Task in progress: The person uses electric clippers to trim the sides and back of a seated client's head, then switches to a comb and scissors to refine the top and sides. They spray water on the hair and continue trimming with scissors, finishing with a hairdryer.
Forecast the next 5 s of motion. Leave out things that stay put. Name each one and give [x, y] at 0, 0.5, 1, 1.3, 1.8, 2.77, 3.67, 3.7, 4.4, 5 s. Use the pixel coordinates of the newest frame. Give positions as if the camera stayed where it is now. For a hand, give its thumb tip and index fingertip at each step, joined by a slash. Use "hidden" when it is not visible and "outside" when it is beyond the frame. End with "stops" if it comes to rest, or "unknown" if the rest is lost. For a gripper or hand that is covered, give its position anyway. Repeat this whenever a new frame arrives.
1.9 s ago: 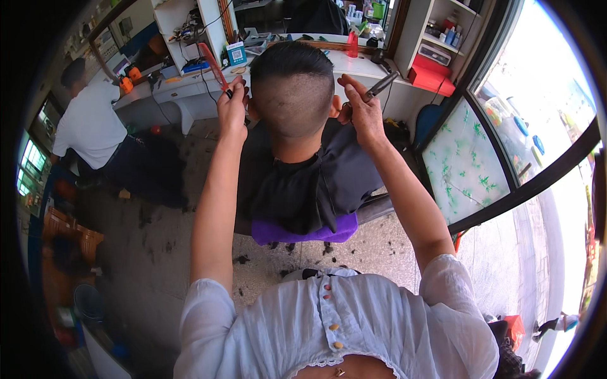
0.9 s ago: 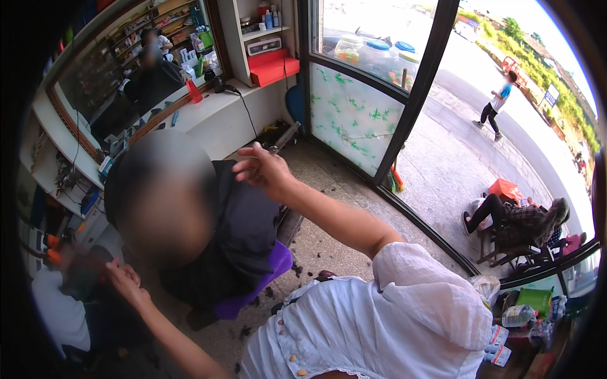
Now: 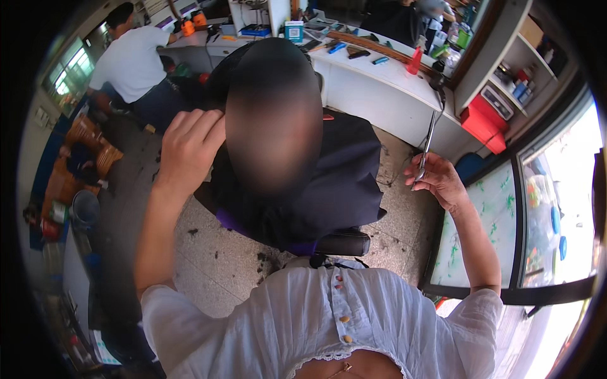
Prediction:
red comb with black handle: [206, 78] [221, 80] [241, 84] [231, 117] [243, 101] [266, 69] [295, 72] [301, 82] [282, 51] [270, 98]
silver hair scissors: [426, 150] [370, 109] [319, 109] [315, 90] [322, 99] [318, 108] [312, 104] [313, 102] [313, 103] [319, 98]
left hand: [222, 130]/[229, 111] [203, 129]/[211, 101] [197, 114]/[200, 91] [186, 141]/[188, 119] [202, 127]/[202, 101] [226, 95]/[229, 68] [255, 77]/[258, 56] [258, 82]/[261, 61] [246, 58]/[250, 40] [213, 94]/[223, 74]
right hand: [415, 173]/[414, 162] [386, 147]/[367, 128] [363, 129]/[353, 115] [356, 117]/[344, 107] [351, 134]/[348, 118] [342, 139]/[341, 125] [332, 134]/[333, 126] [332, 132]/[333, 125] [330, 133]/[330, 125] [340, 128]/[334, 121]

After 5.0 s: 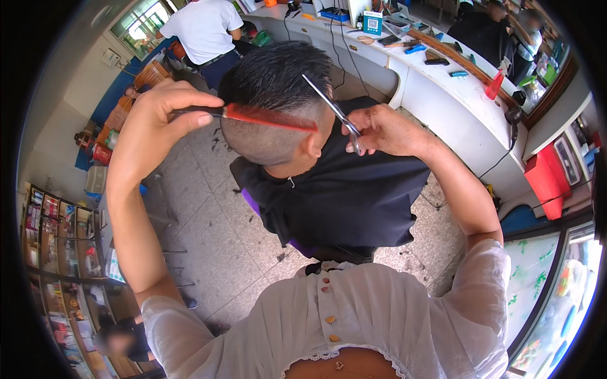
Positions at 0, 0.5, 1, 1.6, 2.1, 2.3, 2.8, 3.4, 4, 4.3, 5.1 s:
red comb with black handle: [256, 116] [241, 91] [249, 66] [279, 69] [294, 79] [265, 61] [233, 129] [221, 90] [247, 82] [240, 69] [260, 75]
silver hair scissors: [337, 111] [334, 111] [335, 114] [332, 112] [333, 107] [339, 108] [340, 119] [324, 112] [322, 113] [333, 110] [340, 99]
left hand: [198, 112]/[209, 92] [192, 100]/[197, 84] [206, 76]/[210, 59] [229, 69]/[235, 54] [242, 69]/[252, 58] [222, 59]/[227, 49] [187, 133]/[196, 116] [180, 109]/[182, 94] [196, 98]/[199, 82] [195, 83]/[197, 68] [219, 77]/[220, 64]
right hand: [352, 149]/[349, 139] [348, 150]/[351, 139] [347, 158]/[351, 142] [342, 146]/[344, 143] [339, 142]/[343, 138] [344, 147]/[346, 139] [360, 165]/[356, 149] [346, 160]/[347, 138] [348, 150]/[344, 134] [351, 147]/[353, 136] [354, 134]/[352, 128]

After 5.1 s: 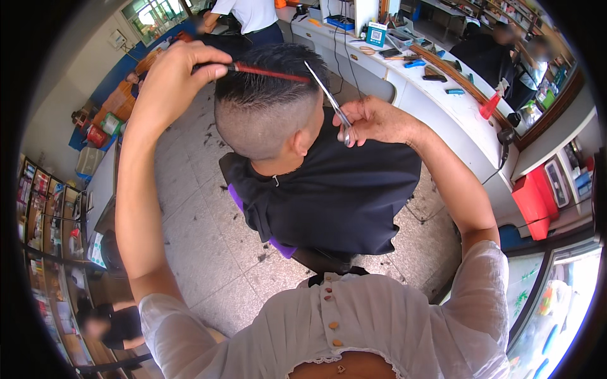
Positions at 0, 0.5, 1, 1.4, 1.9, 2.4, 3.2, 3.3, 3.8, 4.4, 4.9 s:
red comb with black handle: [260, 71] [272, 61] [288, 72] [297, 99] [274, 86] [263, 103] [225, 91] [233, 110] [233, 105] [217, 83] [229, 73]
silver hair scissors: [333, 102] [342, 100] [340, 100] [325, 91] [324, 83] [317, 74] [296, 78] [300, 66] [304, 57] [315, 84] [317, 82]
left hand: [221, 68]/[223, 57] [233, 63]/[235, 47] [250, 68]/[251, 52] [252, 90]/[258, 79] [232, 95]/[233, 86] [213, 115]/[212, 108] [197, 129]/[195, 120] [197, 137]/[195, 128] [197, 128]/[194, 120] [191, 107]/[184, 99] [196, 95]/[192, 88]
right hand: [342, 137]/[341, 132] [351, 137]/[345, 130] [353, 132]/[343, 125] [346, 118]/[335, 114] [352, 103]/[336, 102] [350, 92]/[339, 91] [338, 83]/[328, 83] [338, 78]/[329, 78] [347, 76]/[331, 74] [355, 93]/[344, 88] [353, 96]/[343, 92]

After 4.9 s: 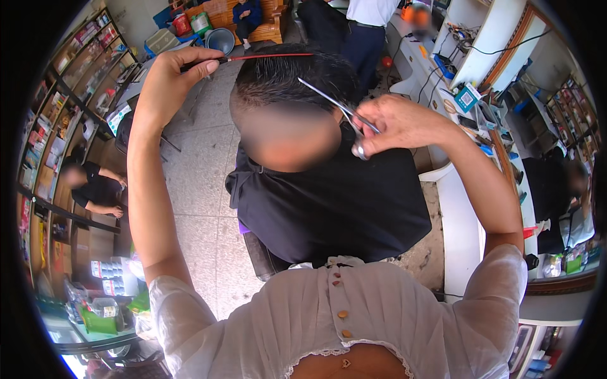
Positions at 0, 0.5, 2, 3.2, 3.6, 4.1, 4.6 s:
red comb with black handle: [258, 57] [279, 65] [307, 85] [301, 61] [287, 70] [270, 63] [277, 53]
silver hair scissors: [341, 107] [337, 112] [346, 111] [360, 120] [369, 103] [372, 90] [368, 95]
left hand: [216, 65]/[219, 56] [228, 68]/[234, 56] [260, 72]/[268, 58] [265, 49]/[265, 41] [251, 56]/[253, 52] [229, 60]/[231, 56] [235, 50]/[237, 45]
right hand: [367, 142]/[362, 131] [364, 146]/[358, 139] [362, 147]/[353, 141] [372, 154]/[363, 142] [383, 139]/[370, 128] [394, 122]/[381, 116] [389, 129]/[374, 120]

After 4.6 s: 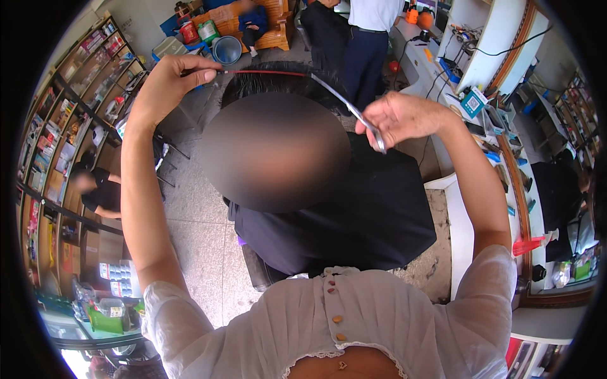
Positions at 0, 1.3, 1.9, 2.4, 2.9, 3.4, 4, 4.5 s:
red comb with black handle: [258, 72] [289, 93] [294, 83] [292, 71] [286, 80] [277, 71] [284, 58] [302, 76]
silver hair scissors: [354, 110] [343, 119] [352, 122] [351, 121] [356, 113] [360, 100] [367, 105] [370, 107]
left hand: [216, 74]/[219, 67] [249, 70]/[253, 64] [258, 63]/[261, 56] [257, 57]/[258, 52] [249, 63]/[251, 58] [237, 59]/[238, 58] [252, 47]/[250, 44] [272, 55]/[269, 51]
right hand: [376, 145]/[362, 136] [352, 153]/[346, 149] [356, 157]/[348, 152] [359, 157]/[348, 150] [365, 141]/[354, 138] [371, 122]/[359, 119] [395, 136]/[369, 131] [381, 130]/[362, 126]

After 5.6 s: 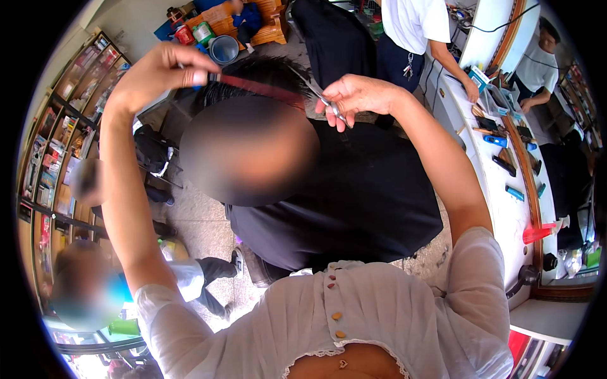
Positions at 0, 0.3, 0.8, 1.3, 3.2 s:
red comb with black handle: [251, 85] [249, 109] [203, 144] [179, 165] [191, 268]
silver hair scissors: [321, 96] [345, 92] [379, 114] [297, 228] [180, 185]
left hand: [208, 79]/[215, 71] [209, 105]/[216, 94] [230, 59]/[229, 60] [176, 194]/[189, 202] [196, 276]/[197, 279]
right hand: [329, 113]/[321, 112] [353, 120]/[340, 116] [392, 154]/[370, 140] [320, 249]/[301, 243] [181, 173]/[180, 181]

